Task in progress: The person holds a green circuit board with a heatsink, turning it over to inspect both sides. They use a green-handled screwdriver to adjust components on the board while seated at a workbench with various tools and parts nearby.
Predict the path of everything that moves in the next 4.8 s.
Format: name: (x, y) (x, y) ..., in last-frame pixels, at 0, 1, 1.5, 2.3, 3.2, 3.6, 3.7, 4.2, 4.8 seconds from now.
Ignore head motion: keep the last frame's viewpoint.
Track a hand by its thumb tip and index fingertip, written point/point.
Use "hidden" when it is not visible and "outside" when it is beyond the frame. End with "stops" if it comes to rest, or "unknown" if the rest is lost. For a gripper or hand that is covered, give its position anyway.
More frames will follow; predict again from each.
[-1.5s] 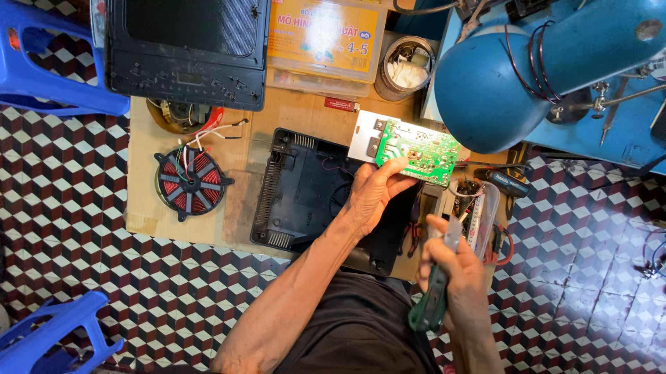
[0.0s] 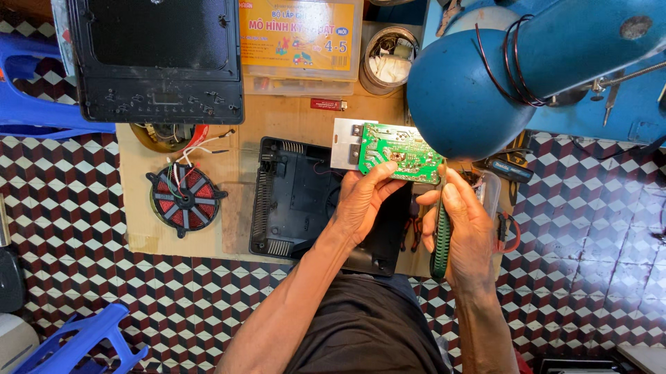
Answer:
green circuit board with heatsink: (387, 151) (389, 152) (388, 154) (388, 154) (398, 157) stops
green-handled utility knife: (441, 223) (418, 221) (419, 222) (422, 222) (445, 229) stops
left hand: (389, 165)/(393, 152) (396, 170)/(401, 156) (395, 169)/(399, 154) (394, 169)/(400, 156) (405, 171)/(407, 157) stops
right hand: (453, 190)/(441, 164) (417, 191)/(417, 163) (411, 192)/(415, 162) (421, 190)/(417, 164) (458, 196)/(439, 172) (451, 195)/(435, 174) stops

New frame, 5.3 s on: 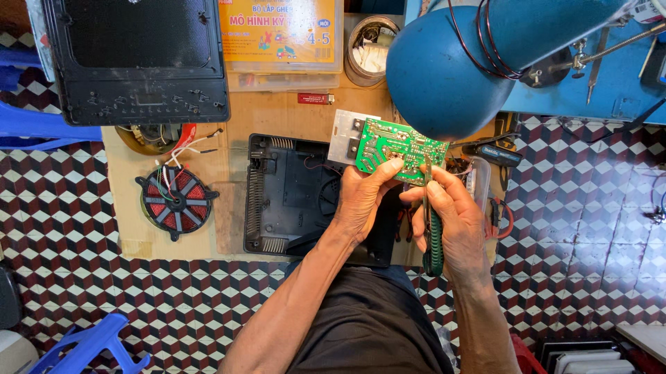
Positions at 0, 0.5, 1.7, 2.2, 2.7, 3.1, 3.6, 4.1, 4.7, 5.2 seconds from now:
green circuit board with heatsink: (387, 149) (387, 147) (335, 143) (340, 156) (368, 171) (360, 173) (353, 171) (377, 178) (415, 229) (405, 224)
green-handled utility knife: (432, 218) (432, 218) (470, 234) (463, 303) (460, 310) (466, 298) (449, 271) (421, 250) hidden hidden
left hand: (397, 162)/(398, 148) (397, 161)/(399, 148) (349, 154)/(347, 143) (335, 162)/(341, 157) (365, 180)/(366, 174) (361, 188)/(361, 184) (353, 189)/(352, 179) (378, 198)/(376, 179) (393, 236)/(414, 231) (370, 214)/(369, 198)
right hand: (437, 186)/(422, 168) (436, 186)/(422, 168) (484, 201)/(469, 185) (473, 272)/(461, 256) (449, 282)/(445, 258) (458, 268)/(444, 247) (441, 254)/(435, 239) (433, 226)/(434, 199) (439, 218)/(434, 204) (423, 229)/(418, 200)

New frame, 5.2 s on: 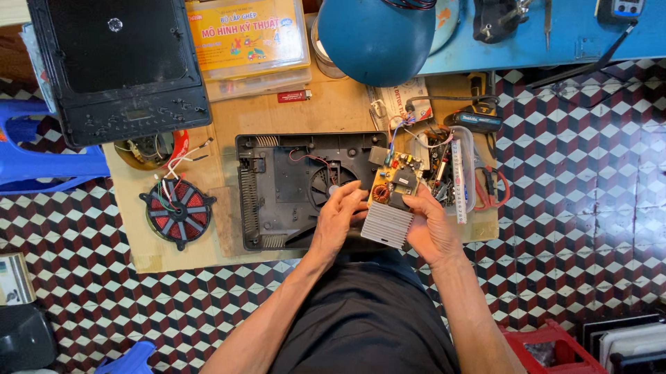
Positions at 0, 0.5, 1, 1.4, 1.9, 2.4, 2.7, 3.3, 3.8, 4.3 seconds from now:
left hand: (358, 195)/(359, 183) (370, 200)/(372, 183) stops
right hand: (408, 199)/(401, 175) (403, 195)/(396, 180) (402, 195)/(396, 180) (402, 194)/(394, 179) (414, 194)/(401, 179) (407, 198)/(400, 186) stops

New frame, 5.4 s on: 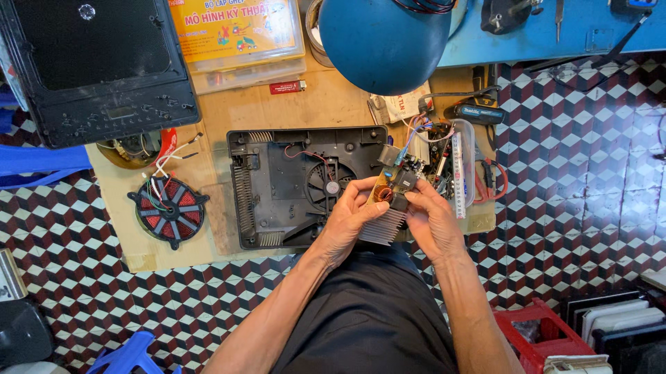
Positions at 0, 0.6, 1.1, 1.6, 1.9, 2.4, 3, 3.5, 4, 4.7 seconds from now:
green circuit board with heatsink: (390, 198) (388, 198) (387, 198) (387, 197) (387, 198) (388, 198) (389, 198) (389, 198) (391, 197) (377, 172)
left hand: (384, 205)/(382, 182) (374, 200)/(376, 179) (371, 198)/(376, 177) (370, 197)/(376, 178) (370, 197)/(377, 177) (370, 198)/(378, 178) (372, 197)/(378, 178) (376, 198)/(380, 177) (375, 194)/(375, 173) (375, 188)/(376, 159)
right hand: (410, 194)/(401, 177) (407, 194)/(404, 178) (408, 195)/(404, 179) (408, 195)/(404, 176) (408, 195)/(403, 175) (409, 196)/(407, 178) (410, 196)/(406, 176) (412, 193)/(403, 179) (414, 193)/(406, 175) (410, 173)/(410, 152)

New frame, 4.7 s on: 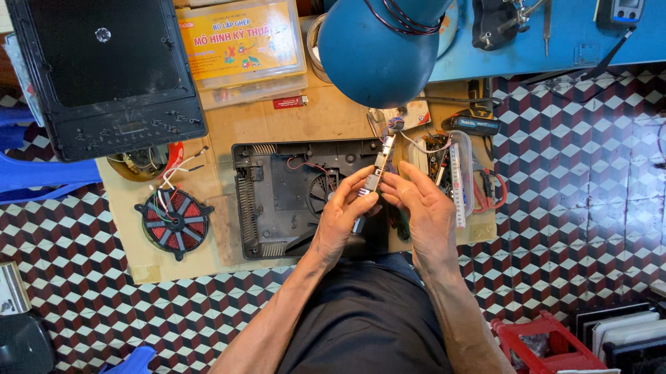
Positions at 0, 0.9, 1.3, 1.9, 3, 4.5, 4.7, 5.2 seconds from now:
left hand: (371, 197)/(371, 170) (352, 185)/(371, 168) (355, 184)/(372, 172) (366, 181)/(372, 176) (368, 185)/(372, 177) (373, 192)/(370, 179) (373, 192)/(369, 179) (379, 196)/(372, 180)
right hand: (404, 181)/(403, 162) (399, 184)/(388, 188) (398, 179)/(392, 171) (394, 182)/(389, 173) (393, 185)/(385, 173) stops

